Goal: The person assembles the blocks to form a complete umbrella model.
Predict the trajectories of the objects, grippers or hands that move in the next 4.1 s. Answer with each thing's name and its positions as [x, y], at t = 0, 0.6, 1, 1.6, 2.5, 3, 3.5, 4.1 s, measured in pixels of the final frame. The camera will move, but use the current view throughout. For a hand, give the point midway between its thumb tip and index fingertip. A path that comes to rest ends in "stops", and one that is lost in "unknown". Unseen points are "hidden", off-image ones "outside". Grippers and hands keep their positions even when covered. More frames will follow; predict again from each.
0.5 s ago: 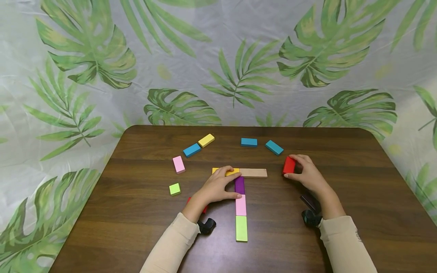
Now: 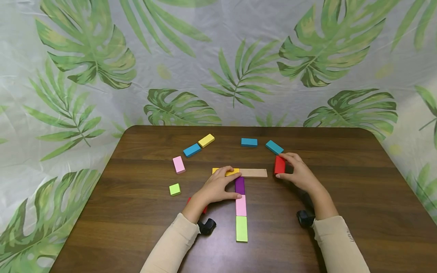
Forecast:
red rectangular block: [280, 165] [272, 168] stops
right hand: [280, 164] [273, 166] [272, 167] [272, 168] [275, 158] [280, 150] stops

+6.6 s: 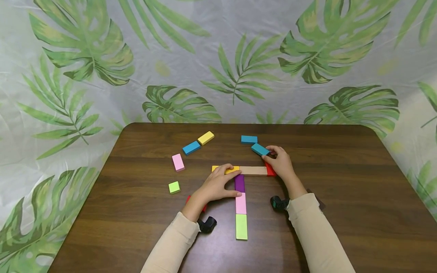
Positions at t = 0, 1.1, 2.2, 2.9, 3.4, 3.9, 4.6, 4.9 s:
right hand: [267, 152] [268, 151] [269, 152] [270, 152] [266, 143] [263, 138] [255, 136] [253, 137]

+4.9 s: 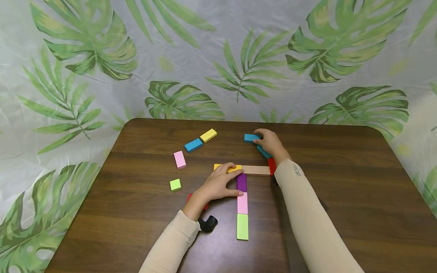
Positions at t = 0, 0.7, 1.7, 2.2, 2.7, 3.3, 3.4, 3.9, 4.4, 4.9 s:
right hand: [256, 136] [255, 137] [252, 142] [254, 142] [255, 141] [255, 141] [255, 142] [257, 139] [263, 136] [267, 146]

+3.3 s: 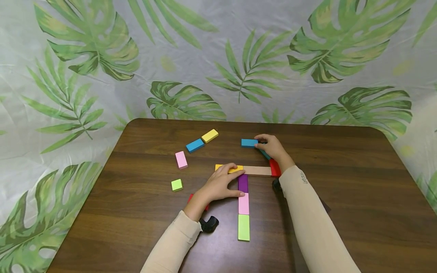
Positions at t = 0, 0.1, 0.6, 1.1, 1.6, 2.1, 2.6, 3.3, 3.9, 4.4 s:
right hand: [256, 142] [257, 142] [258, 139] [264, 137] [269, 147] [272, 155] [272, 157] unknown

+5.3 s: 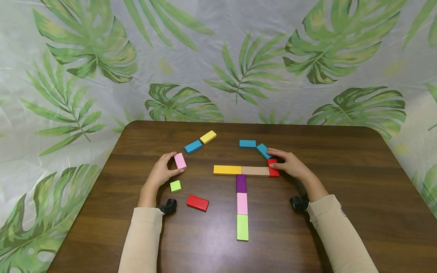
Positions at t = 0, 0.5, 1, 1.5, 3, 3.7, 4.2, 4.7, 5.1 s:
pink rectangular block: [180, 161] [179, 158] [189, 155] [204, 160] [207, 165] stops
left hand: [184, 161] [183, 158] [193, 156] [207, 161] [211, 165] [213, 165] [213, 165] [213, 165] [210, 158]

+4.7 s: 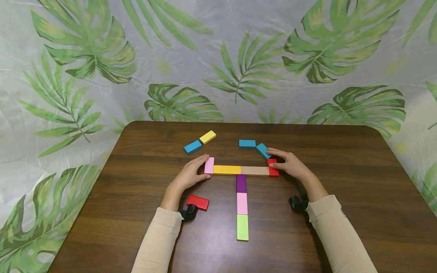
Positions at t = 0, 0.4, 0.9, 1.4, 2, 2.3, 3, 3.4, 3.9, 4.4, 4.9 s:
blue rectangular block: [193, 146] [193, 146] [193, 146] [193, 146] [193, 146] [193, 146] [202, 141] [208, 142] [212, 144] [213, 147] [213, 148]
red rectangular block: [198, 202] [198, 202] [198, 202] [198, 202] [198, 202] [198, 202] [200, 202] [202, 203] [205, 204] stops
left hand: [213, 165] [209, 158] [197, 148] [194, 145] [194, 148] [194, 147] [202, 143] [208, 144] [212, 146] stops

